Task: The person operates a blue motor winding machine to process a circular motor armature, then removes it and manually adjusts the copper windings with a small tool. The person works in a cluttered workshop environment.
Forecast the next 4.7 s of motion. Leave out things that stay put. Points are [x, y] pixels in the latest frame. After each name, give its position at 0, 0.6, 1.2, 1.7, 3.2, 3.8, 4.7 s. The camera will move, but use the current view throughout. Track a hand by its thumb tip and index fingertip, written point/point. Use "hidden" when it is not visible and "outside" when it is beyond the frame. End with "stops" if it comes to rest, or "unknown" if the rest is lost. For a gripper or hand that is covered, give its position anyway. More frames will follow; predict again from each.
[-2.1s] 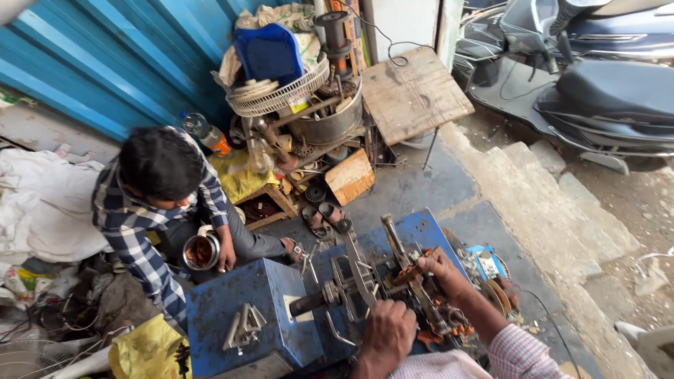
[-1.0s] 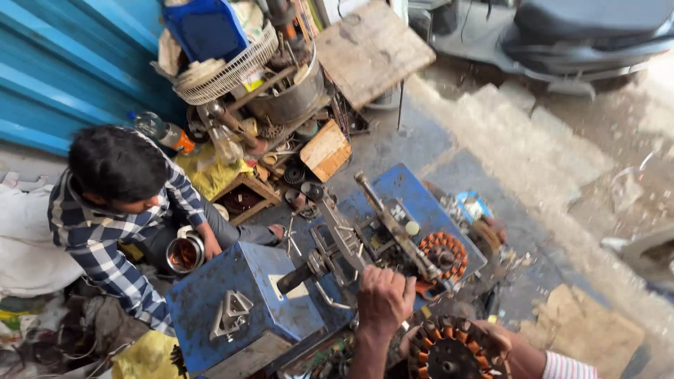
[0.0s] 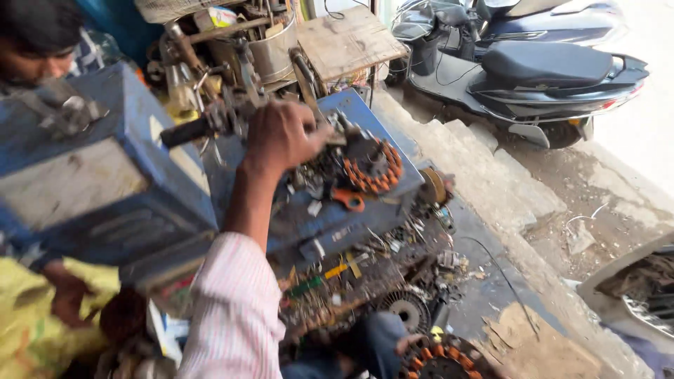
circular copper-wound motor armature: [440, 362] outside outside outside outside outside outside
left hand: [336, 133]/[311, 119] outside outside outside outside outside outside/[401, 373]
right hand: [447, 351]/[426, 343] outside outside outside outside outside outside

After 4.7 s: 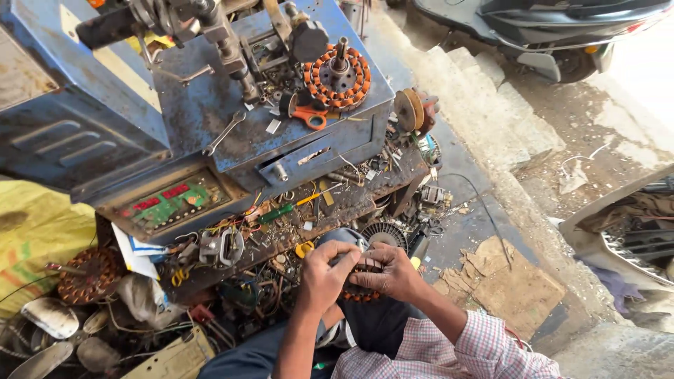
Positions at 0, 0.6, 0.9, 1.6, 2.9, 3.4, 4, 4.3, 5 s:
circular copper-wound motor armature: [360, 282] [359, 283] [356, 281] [356, 280] [367, 281] [368, 281] [376, 284] [366, 282] [378, 281]
left hand: [355, 256]/[354, 252] [356, 248]/[357, 242] [323, 246]/[327, 241] [341, 262]/[346, 258] [354, 295]/[342, 296] [345, 276]/[338, 278] [354, 244]/[347, 244] [360, 277]/[353, 272] [368, 281]/[360, 280]
right hand: [353, 281]/[353, 262] [352, 286]/[348, 266] [353, 282]/[347, 265] [350, 284]/[349, 259] [361, 298]/[352, 273] [364, 295]/[357, 269] [369, 300]/[363, 274] [361, 302]/[359, 280] [369, 298]/[365, 273]

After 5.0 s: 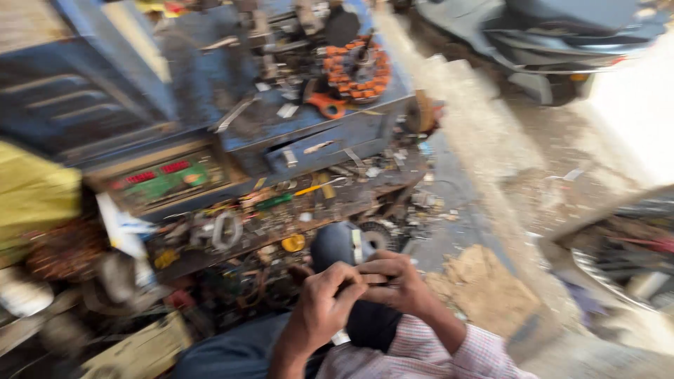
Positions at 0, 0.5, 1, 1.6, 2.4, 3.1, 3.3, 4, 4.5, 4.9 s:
circular copper-wound motor armature: [374, 282] [365, 281] [359, 285] [358, 286] [358, 282] [355, 279] [359, 278] [361, 273] stops
left hand: [368, 281]/[359, 280] [358, 306]/[348, 300] [335, 273]/[329, 274] [348, 247]/[338, 245] [330, 285]/[323, 287] [330, 266]/[321, 269] [342, 256]/[332, 257] [340, 256]/[329, 260] [337, 280]/[328, 280] [346, 283]/[336, 282]
right hand: [364, 299]/[361, 274] [360, 296]/[355, 271] [360, 298]/[356, 273] [356, 300]/[359, 276] [359, 291]/[361, 274] [355, 290]/[357, 270] stops

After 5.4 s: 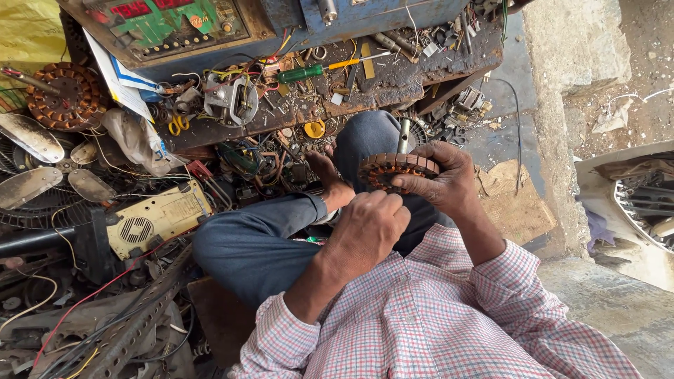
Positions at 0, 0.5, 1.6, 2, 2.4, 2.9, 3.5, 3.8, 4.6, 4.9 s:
circular copper-wound motor armature: [398, 172] [417, 173] [413, 175] [402, 170] [402, 158] [397, 166] [402, 160] [411, 161] [403, 169] [401, 167]
left hand: [399, 211]/[390, 221] [412, 167]/[403, 158] [395, 171]/[383, 170] [385, 195]/[380, 200] [397, 212]/[392, 215] [376, 213]/[376, 212] [381, 215]/[380, 211] [398, 150]/[394, 149] [399, 165]/[397, 156] [401, 167]/[401, 156]
right hand: [399, 183]/[409, 163] [407, 189]/[411, 165] [399, 186]/[403, 161] [402, 178]/[413, 157] [404, 155]/[410, 150] [430, 154]/[421, 163] [410, 200]/[410, 179] [407, 184]/[411, 173] [429, 133]/[429, 136] [429, 135]/[433, 133]

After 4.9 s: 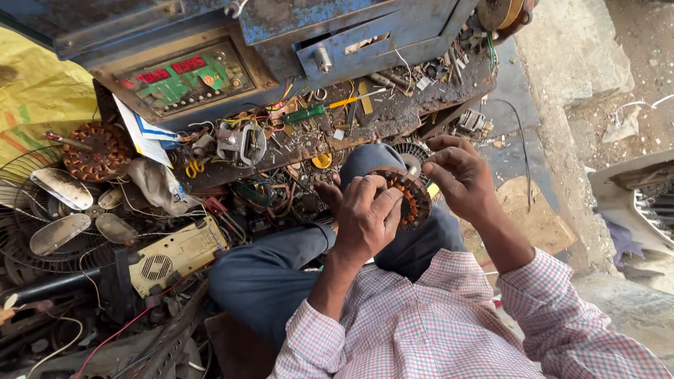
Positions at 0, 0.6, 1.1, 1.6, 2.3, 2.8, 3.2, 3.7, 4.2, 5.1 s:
left hand: [401, 199]/[399, 189] [391, 194]/[403, 192] [435, 163]/[436, 153] [398, 170]/[396, 165] [385, 201]/[381, 196] [392, 200]/[394, 189] [399, 194]/[397, 185] stops
right hand: [425, 166]/[429, 163] [422, 167]/[421, 167] [450, 157]/[447, 146] [416, 174]/[408, 177] [417, 169]/[412, 172] [396, 210]/[398, 199] [417, 181]/[416, 179] [417, 168]/[413, 169] [417, 169]/[414, 167] [406, 181]/[401, 186]

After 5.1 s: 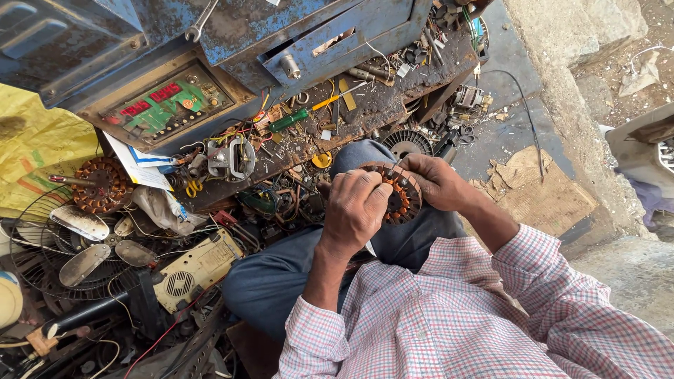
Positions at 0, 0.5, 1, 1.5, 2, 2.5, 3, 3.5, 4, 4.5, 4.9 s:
circular copper-wound motor armature: [394, 193] [397, 197] [395, 199] [391, 198] [401, 204] [461, 204] [584, 247] [601, 258] [337, 253] [338, 224] [354, 215]
left hand: [387, 191]/[389, 182] [384, 187]/[393, 179] [380, 201]/[389, 191] [375, 202]/[384, 194] [336, 215]/[321, 196] [284, 273]/[279, 263] [365, 221]/[353, 226] [380, 251]/[363, 244] [288, 279]/[286, 267] outside outside
right hand: [401, 175]/[397, 180] [402, 172]/[394, 170] [412, 196]/[402, 176] [401, 200]/[396, 185] [431, 197]/[416, 181] [504, 204]/[477, 175] [644, 266]/[635, 231] [668, 282]/[648, 243] [358, 243]/[347, 221] [347, 225]/[348, 207] [367, 217]/[365, 200]

